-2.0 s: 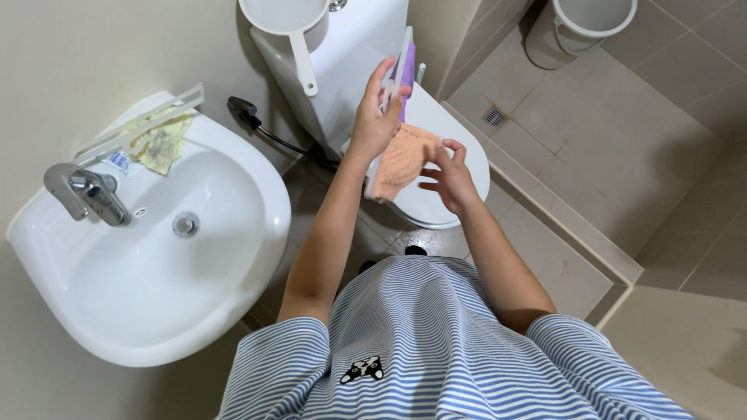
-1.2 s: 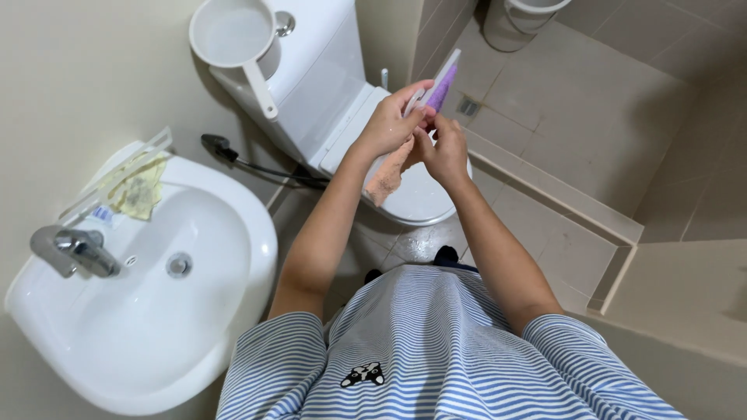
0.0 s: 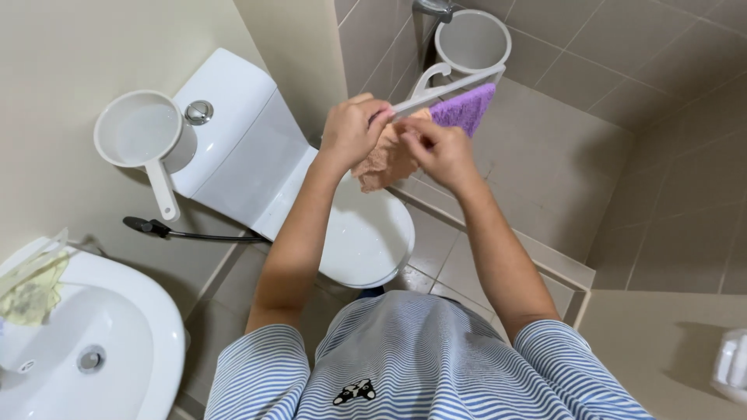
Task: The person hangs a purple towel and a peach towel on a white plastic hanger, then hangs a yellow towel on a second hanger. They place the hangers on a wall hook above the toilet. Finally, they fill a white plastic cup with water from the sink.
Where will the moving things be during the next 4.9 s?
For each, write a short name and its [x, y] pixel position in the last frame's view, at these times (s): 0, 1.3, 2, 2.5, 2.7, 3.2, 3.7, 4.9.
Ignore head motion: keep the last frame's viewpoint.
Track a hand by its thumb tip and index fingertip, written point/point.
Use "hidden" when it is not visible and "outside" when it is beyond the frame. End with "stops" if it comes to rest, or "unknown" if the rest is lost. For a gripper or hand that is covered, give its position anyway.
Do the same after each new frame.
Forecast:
white plastic hanger: [430, 97] outside outside outside outside outside outside hidden
peach towel: [385, 157] [442, 20] [379, 11] outside outside outside outside hidden
purple towel: [465, 111] outside outside outside outside outside outside hidden
left hand: [389, 113]/[388, 108] outside outside outside outside outside outside unknown
right hand: [410, 128]/[407, 117] [455, 43]/[457, 39] [401, 11]/[401, 25] outside outside outside outside unknown

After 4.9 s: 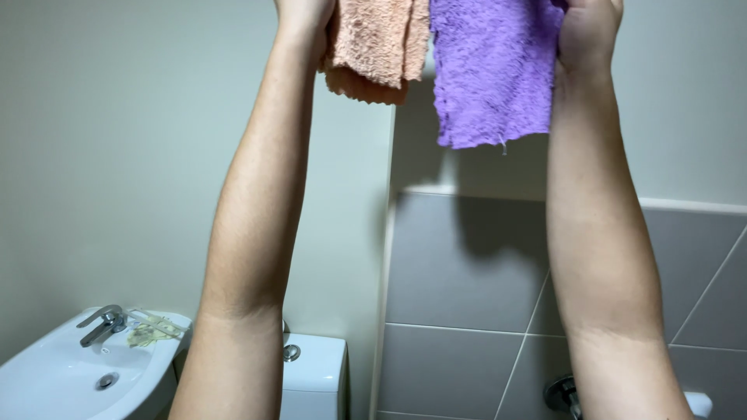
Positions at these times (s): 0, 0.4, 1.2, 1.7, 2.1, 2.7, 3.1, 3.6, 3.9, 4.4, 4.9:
peach towel: [373, 47] [391, 63] hidden hidden hidden hidden hidden hidden hidden hidden hidden
white plastic hanger: [158, 320] [158, 320] [158, 320] [158, 320] [158, 320] [158, 320] [158, 320] [158, 320] [120, 284] [125, 274] [136, 284]
yellow towel: [152, 331] [152, 331] [152, 331] [152, 331] [152, 331] [152, 331] [152, 331] [152, 331] [152, 331] [131, 289] [136, 320]
left hand: outside [342, 6]/[337, 16] [342, 343]/[350, 328] outside outside outside outside [84, 398]/[95, 396] [110, 362]/[118, 362] [157, 320]/[147, 302] [144, 337]/[148, 345]
right hand: outside [515, 46]/[530, 9] [417, 323]/[421, 293] outside outside outside outside/[138, 406] [149, 352]/[160, 336] [165, 316]/[167, 306] [175, 302]/[179, 300] [188, 306]/[192, 303]

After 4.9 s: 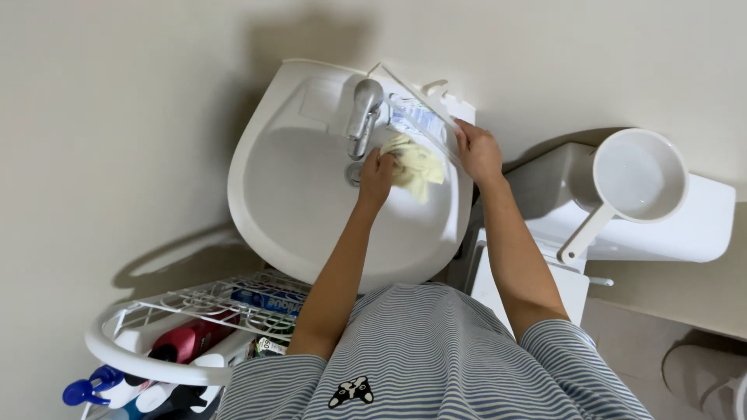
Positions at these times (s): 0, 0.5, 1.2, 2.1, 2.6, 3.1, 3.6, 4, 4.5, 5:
white plastic hanger: [420, 105] [432, 105] [440, 133] stops
yellow towel: [416, 166] [372, 189] [373, 193] [381, 181] [387, 181] [381, 200] [381, 203] [378, 206] [385, 199] [404, 200]
chrome faucet lever: [364, 105] [364, 105] [371, 104] [375, 117] [375, 117] [375, 117] [375, 117] [379, 127] [392, 116] [392, 116]
left hand: [388, 156]/[390, 165] [363, 165]/[359, 164] [379, 164]/[366, 150] [365, 162]/[370, 162] [388, 172]/[383, 168] [374, 172]/[383, 180] [385, 178]/[385, 177] [385, 177]/[376, 183] [385, 182]/[377, 177] [395, 191]/[398, 188]
right hand: [458, 128]/[459, 119] [460, 122]/[472, 106] [374, 135]/[367, 107] [389, 168]/[385, 172] [394, 173]/[385, 176] [381, 177]/[385, 186] [385, 185]/[388, 172] [386, 169]/[384, 131] [392, 190]/[409, 167] [421, 184]/[414, 199]

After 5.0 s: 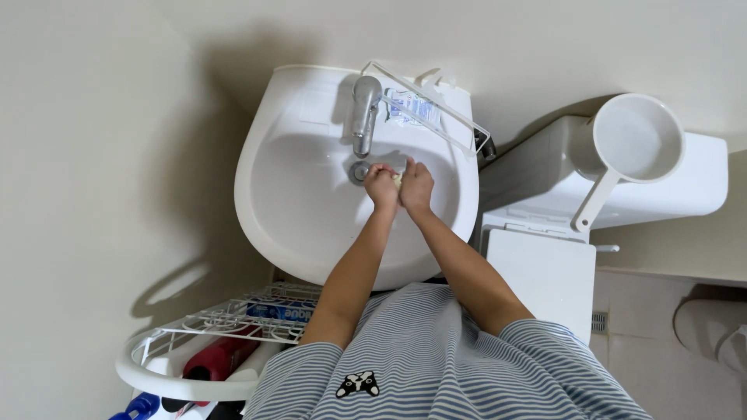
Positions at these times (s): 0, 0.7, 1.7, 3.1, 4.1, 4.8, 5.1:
white plastic hanger: [428, 102] [428, 102] [490, 108] outside outside outside outside
yellow towel: [397, 180] [389, 177] [448, 162] [656, 384] [653, 413] [706, 415] [672, 406]
left hand: [387, 172]/[389, 169] [385, 154]/[396, 157] [449, 142]/[439, 146] [619, 289]/[613, 295] outside/[673, 406] [705, 371]/[724, 382] [718, 373]/[735, 388]
right hand: [411, 160]/[407, 176] [396, 159]/[408, 155] [478, 157]/[475, 169] outside [683, 412]/outside outside outside

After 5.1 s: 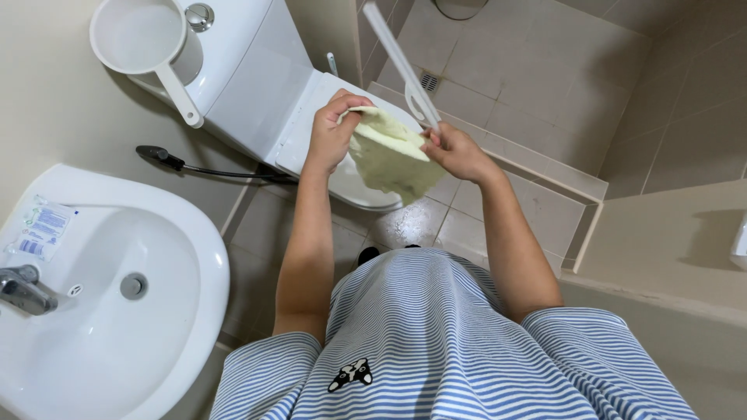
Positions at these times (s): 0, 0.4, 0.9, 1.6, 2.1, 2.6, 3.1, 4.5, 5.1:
white plastic hanger: [403, 68] [395, 102] [462, 46] [456, 44] [411, 63] [436, 51] [443, 44] [403, 61] [366, 85]
yellow towel: [392, 154] [390, 160] [396, 142] [398, 164] [400, 172] [388, 134] [395, 154] [395, 146] [398, 162]
left hand: [359, 116]/[371, 111] [355, 112]/[366, 108] [359, 118]/[362, 114] [382, 122]/[392, 123] [398, 135]/[408, 131] [382, 136]/[393, 114] [376, 130]/[377, 96] [387, 113]/[384, 107] [384, 114]/[379, 110]
right hand: [422, 144]/[424, 135] [417, 155]/[433, 156] [437, 119]/[440, 101] [422, 126]/[427, 94] [404, 149]/[399, 121] [403, 131]/[423, 123] [410, 123]/[431, 112] [425, 141]/[418, 124] [415, 136]/[403, 126]

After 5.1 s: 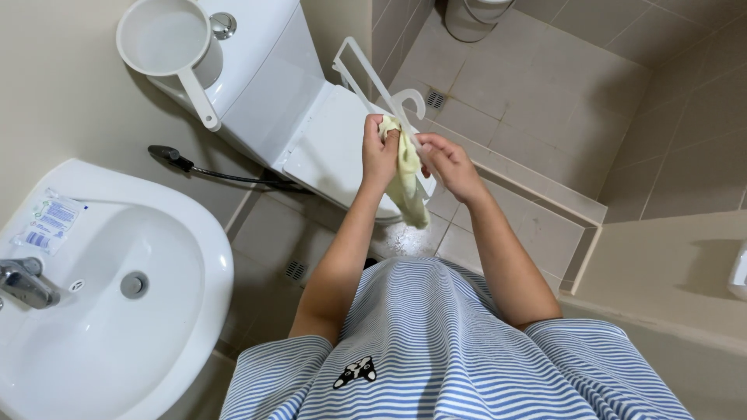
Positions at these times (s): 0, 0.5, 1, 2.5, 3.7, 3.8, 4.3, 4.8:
white plastic hanger: [379, 99] [395, 124] [408, 138] [405, 115] [425, 126] [427, 124] [449, 60] outside
yellow towel: [406, 175] [409, 168] [411, 178] [413, 170] [402, 156] [405, 156] [450, 107] [492, 49]
left hand: [394, 128]/[390, 123] [407, 140]/[370, 107] [397, 135]/[407, 139] [407, 144]/[407, 140] [362, 114]/[358, 95] [370, 117]/[366, 101] [362, 72]/[362, 63] [413, 31]/[414, 22]
right hand: [424, 151]/[413, 140] [418, 150]/[413, 139] [434, 130]/[428, 135] [415, 157]/[425, 151] [453, 159]/[459, 154] [455, 159]/[462, 153] [537, 86]/[540, 89] [531, 33]/[535, 10]

